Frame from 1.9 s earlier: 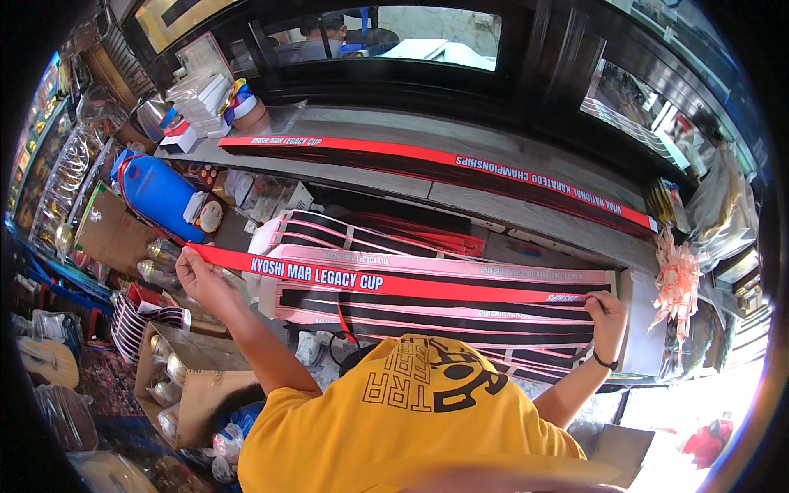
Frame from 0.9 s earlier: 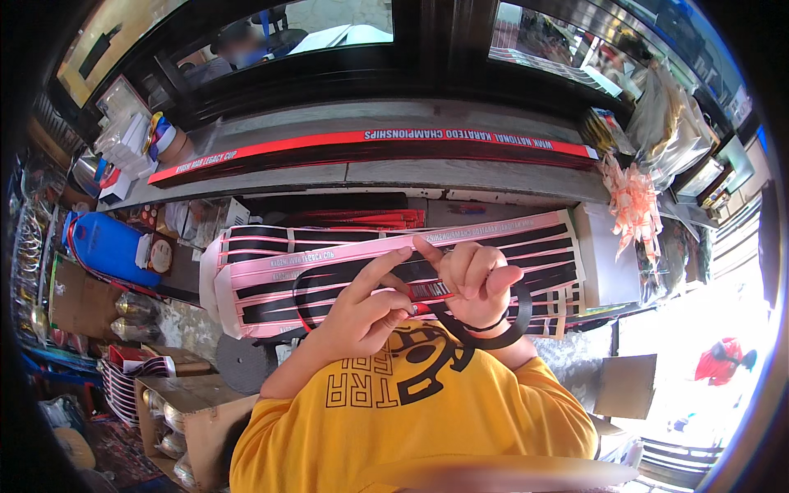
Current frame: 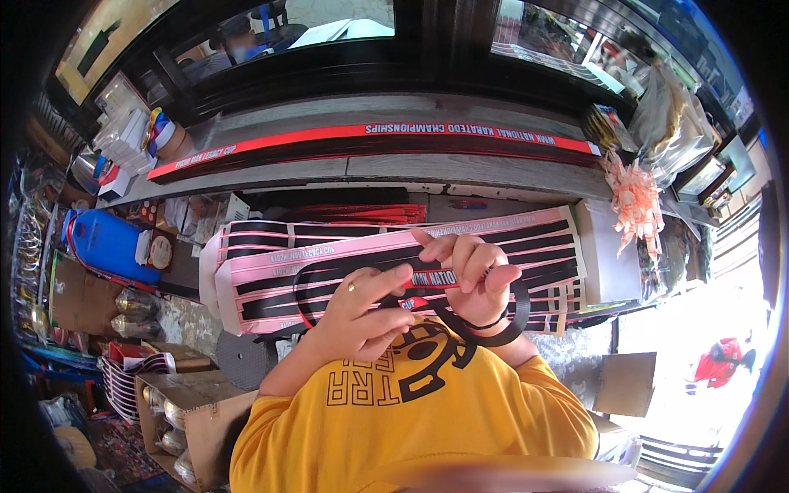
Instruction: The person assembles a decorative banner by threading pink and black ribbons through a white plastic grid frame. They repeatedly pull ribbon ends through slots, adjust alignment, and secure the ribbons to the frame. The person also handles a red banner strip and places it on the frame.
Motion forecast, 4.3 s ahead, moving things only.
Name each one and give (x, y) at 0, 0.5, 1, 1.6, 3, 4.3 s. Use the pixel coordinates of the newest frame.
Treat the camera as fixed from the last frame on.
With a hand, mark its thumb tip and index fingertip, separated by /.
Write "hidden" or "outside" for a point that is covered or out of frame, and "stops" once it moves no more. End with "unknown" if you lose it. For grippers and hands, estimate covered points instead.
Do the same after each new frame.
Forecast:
red printed ribbon with black back: (483, 341) (475, 338) (458, 334) (351, 178) (319, 137) (355, 135)
left hand: (406, 323)/(411, 317) (412, 329)/(417, 323) (411, 319)/(417, 312) (94, 191)/(97, 184) (154, 170)/(150, 173) (168, 141)/(164, 127)
right hand: (525, 273)/(465, 289) (481, 282)/(414, 282) (457, 260)/(420, 231) (622, 196)/(633, 177) (607, 136)/(605, 126) (568, 149)/(565, 124)

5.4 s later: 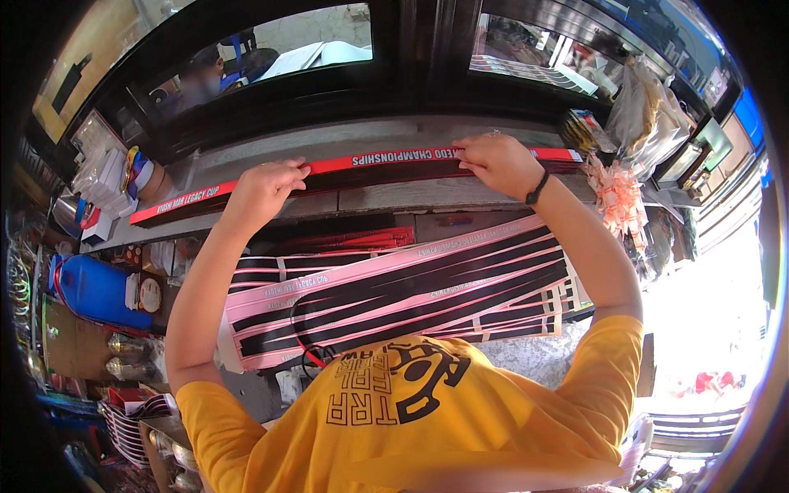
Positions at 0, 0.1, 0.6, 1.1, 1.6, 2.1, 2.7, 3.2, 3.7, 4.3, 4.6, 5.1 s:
red printed ribbon with black back: hidden hidden hidden hidden (375, 288) (375, 288) (353, 291) (364, 270) (393, 268) (350, 253) (353, 246) (392, 252)
left hand: (298, 183)/(303, 173) (297, 183)/(302, 174) (298, 183)/(301, 181) (298, 183)/(301, 178) (294, 222)/(286, 215) (309, 303)/(298, 289) (333, 293)/(332, 270) (332, 312)/(324, 294) (313, 327)/(312, 320) (322, 294)/(292, 256) (341, 268)/(317, 232) (252, 275)/(246, 250)
right hand: (466, 165)/(462, 157) (467, 166)/(462, 158) (468, 167)/(462, 156) (467, 164)/(466, 156) (463, 232)/(459, 229) (424, 293)/(421, 284) (358, 295)/(351, 261) (390, 248)/(389, 246) (414, 247)/(414, 243) (370, 220)/(376, 225) (380, 213)/(379, 225) (429, 223)/(420, 228)

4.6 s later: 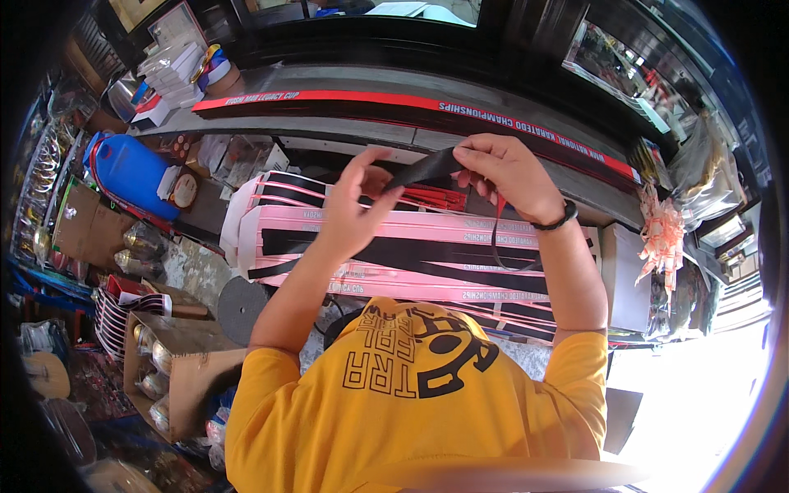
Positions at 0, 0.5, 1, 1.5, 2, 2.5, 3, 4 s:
red printed ribbon with black back: (432, 165) (472, 177) (503, 186) (482, 192) (481, 186) (481, 184) (465, 184) (466, 249)
left hand: (399, 197)/(388, 157) (314, 172)/(317, 147) (242, 176)/(242, 186) (219, 172)/(219, 179) (192, 166)/(186, 172) (198, 157)/(191, 163) (191, 177)/(189, 158) (477, 282)/(492, 227)
right hand: (458, 152)/(452, 165) (497, 181)/(485, 185) (533, 198)/(522, 178) (539, 214)/(532, 195) (568, 225)/(562, 205) (569, 224)/(563, 204) (592, 233)/(588, 216) (553, 266)/(556, 256)

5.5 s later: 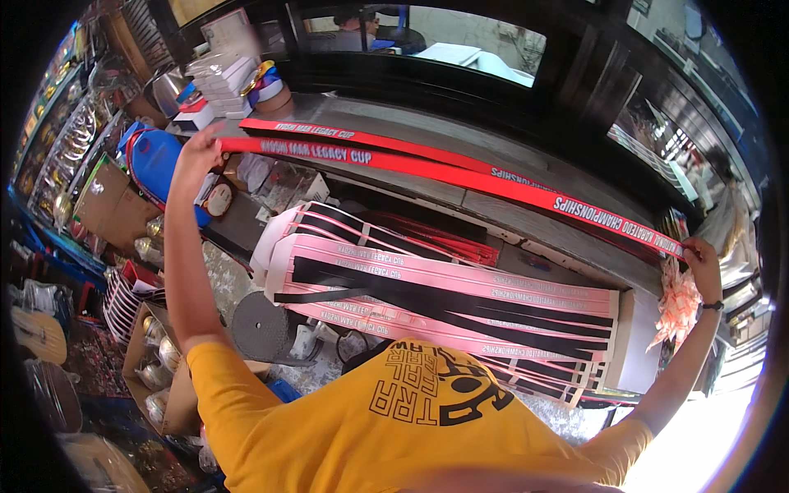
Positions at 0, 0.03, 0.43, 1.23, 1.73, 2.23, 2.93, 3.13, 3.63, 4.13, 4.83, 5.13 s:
red printed ribbon with black back: (469, 179) (465, 173) (449, 146) (454, 156) (467, 163) (467, 163) (473, 155) stops
red printed ribbon with black back: (422, 299) (422, 299) (422, 299) (422, 299) (422, 299) (422, 299) (422, 299) (419, 307) (425, 280) (502, 266) (469, 216) (458, 149)
left hand: (220, 146)/(224, 132) (221, 135)/(224, 120) (243, 109)/(237, 102) (244, 116)/(238, 109) (233, 117)/(231, 111) (235, 113)/(228, 103) (385, 287)/(391, 278) (375, 293)/(380, 285) (401, 279)/(404, 272) (329, 252)/(334, 254) (223, 145)/(229, 150) (202, 115)/(204, 114)
right hand: (689, 251)/(688, 247) (688, 247)/(686, 243) (671, 218)/(672, 220) (655, 223)/(657, 224) (644, 226)/(649, 225) (640, 232)/(647, 233) (461, 324)/(465, 313) (462, 328)/(463, 315) (438, 303)/(439, 289) (542, 269)/(541, 269) (620, 286)/(619, 273) (688, 249)/(688, 246)

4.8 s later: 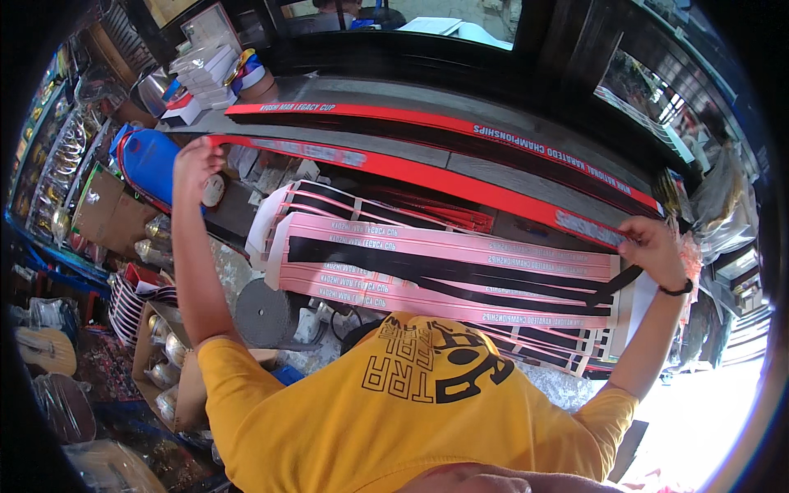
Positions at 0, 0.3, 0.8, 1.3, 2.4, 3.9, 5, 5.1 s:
red printed ribbon with black back: (456, 184) (440, 117) (447, 107) (435, 119) (454, 134) (460, 128) stops
red printed ribbon with black back: (432, 275) (432, 275) (432, 275) (432, 275) (432, 275) (432, 275) (506, 234) (517, 229)
left hand: (209, 138)/(216, 142) (187, 112)/(189, 111) (217, 98)/(212, 102) (230, 104)/(225, 105) (220, 111)/(217, 109) (373, 207)/(374, 197) (363, 231)/(368, 231) (344, 225)/(348, 222)
right hand: (619, 249)/(617, 236) (686, 211)/(686, 209) (676, 191)/(677, 191) (663, 192)/(661, 193) (639, 194)/(642, 191) (494, 291)/(496, 278) (564, 238)/(561, 241) (577, 230)/(573, 238)

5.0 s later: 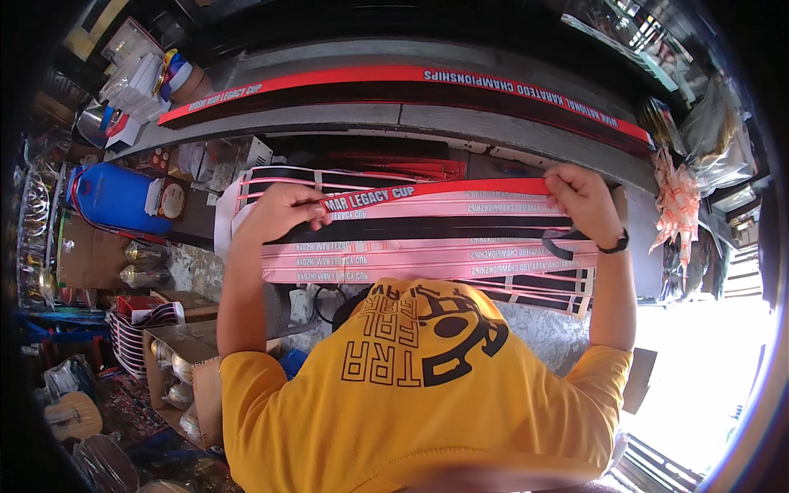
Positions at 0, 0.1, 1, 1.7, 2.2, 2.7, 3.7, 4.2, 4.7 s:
red printed ribbon with black back: (481, 186) (493, 180) (426, 98) (385, 63) (386, 77) (396, 81) (405, 82) (408, 75) (408, 75)
left hand: (323, 210)/(329, 208) (301, 209)/(306, 204) (135, 129)/(138, 116) (143, 111)/(133, 103) (164, 113)/(153, 105) (166, 116)/(157, 105) (152, 119)/(143, 113) (398, 222)/(399, 211) (437, 244)/(440, 229)
right hand: (548, 182)/(545, 185) (562, 172)/(558, 180) (641, 166)/(627, 161) (662, 129)/(663, 132) (657, 127)/(656, 122) (648, 133)/(649, 126) (648, 128)/(655, 120) (465, 237)/(464, 229) (466, 240)/(463, 232)

